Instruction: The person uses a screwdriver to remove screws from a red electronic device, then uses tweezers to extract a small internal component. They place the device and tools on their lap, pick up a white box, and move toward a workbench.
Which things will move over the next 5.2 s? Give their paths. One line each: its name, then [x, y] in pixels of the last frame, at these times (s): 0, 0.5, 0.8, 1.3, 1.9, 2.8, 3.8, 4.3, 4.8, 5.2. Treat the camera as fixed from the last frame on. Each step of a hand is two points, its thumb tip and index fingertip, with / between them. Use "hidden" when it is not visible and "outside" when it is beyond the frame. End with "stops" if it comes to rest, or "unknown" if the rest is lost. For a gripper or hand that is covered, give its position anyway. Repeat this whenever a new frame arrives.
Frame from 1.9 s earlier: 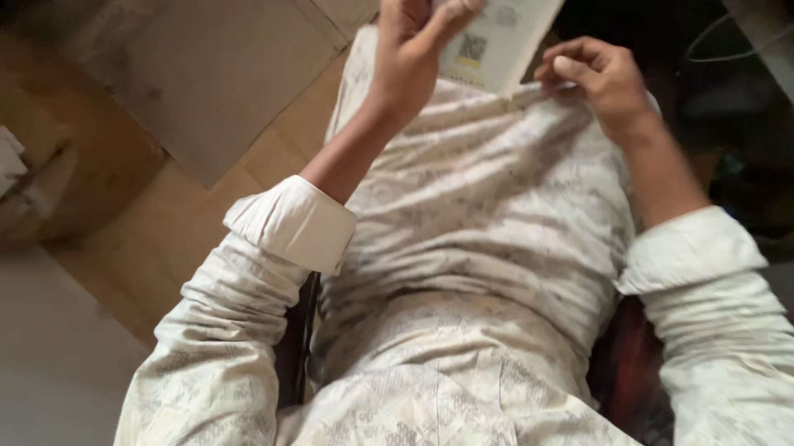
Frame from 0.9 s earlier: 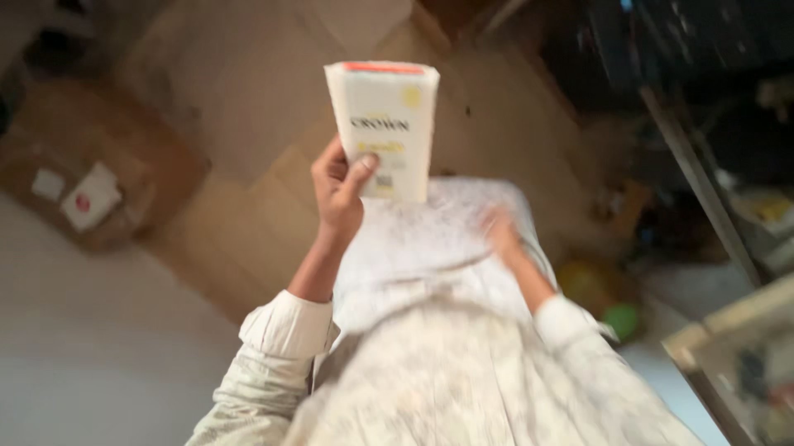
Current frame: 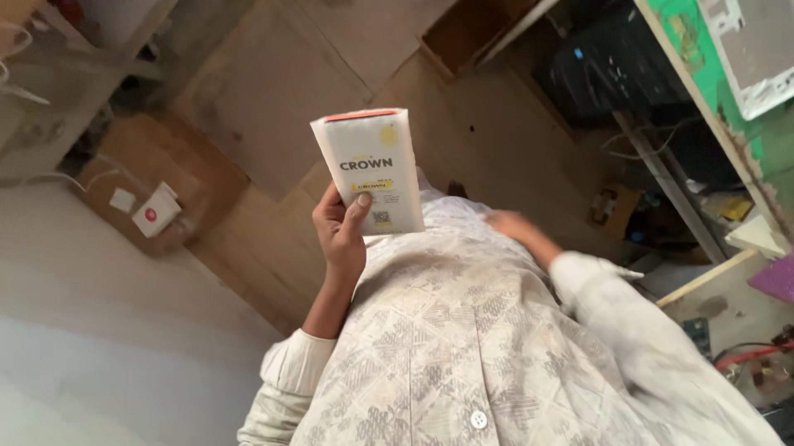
white CROWN box: [370, 173] [356, 64] [411, 86] [487, 185] [722, 272] [676, 90] [552, 8] [517, 25] [572, 64] [659, 103]
left hand: [367, 186]/[367, 161] [332, 76]/[347, 69] [370, 85]/[394, 79] [470, 165]/[487, 147] unknown
right hand: [454, 209]/[455, 203] [359, 148]/[369, 159] [424, 153]/[443, 150] [539, 243]/[553, 189] [773, 351]/[780, 322] [745, 131]/[747, 101] [611, 7]/outside [588, 25]/[582, 16] [639, 80]/[638, 69] [698, 172]/[683, 157]

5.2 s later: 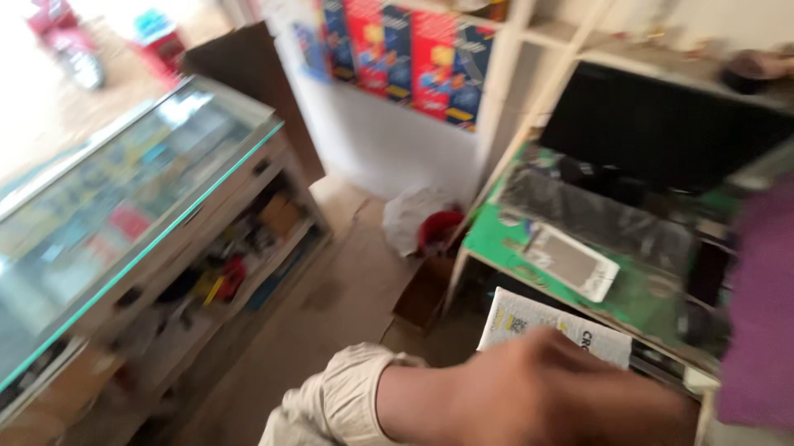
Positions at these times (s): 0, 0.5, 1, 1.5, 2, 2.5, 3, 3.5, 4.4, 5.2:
white CROWN box: [552, 325] [625, 384] [570, 371] [499, 397] outside outside outside outside hidden hidden
left hand: outside/[593, 412] [517, 362]/[506, 375] [520, 388]/[528, 382] [467, 391]/[470, 399] [533, 414]/[537, 411] outside outside outside outside [512, 438]/[526, 420]
right hand: [603, 360]/[594, 352] [677, 431]/[668, 410] [593, 423]/[593, 401] [537, 445]/[535, 421] outside outside outside outside outside [581, 433]/[572, 430]

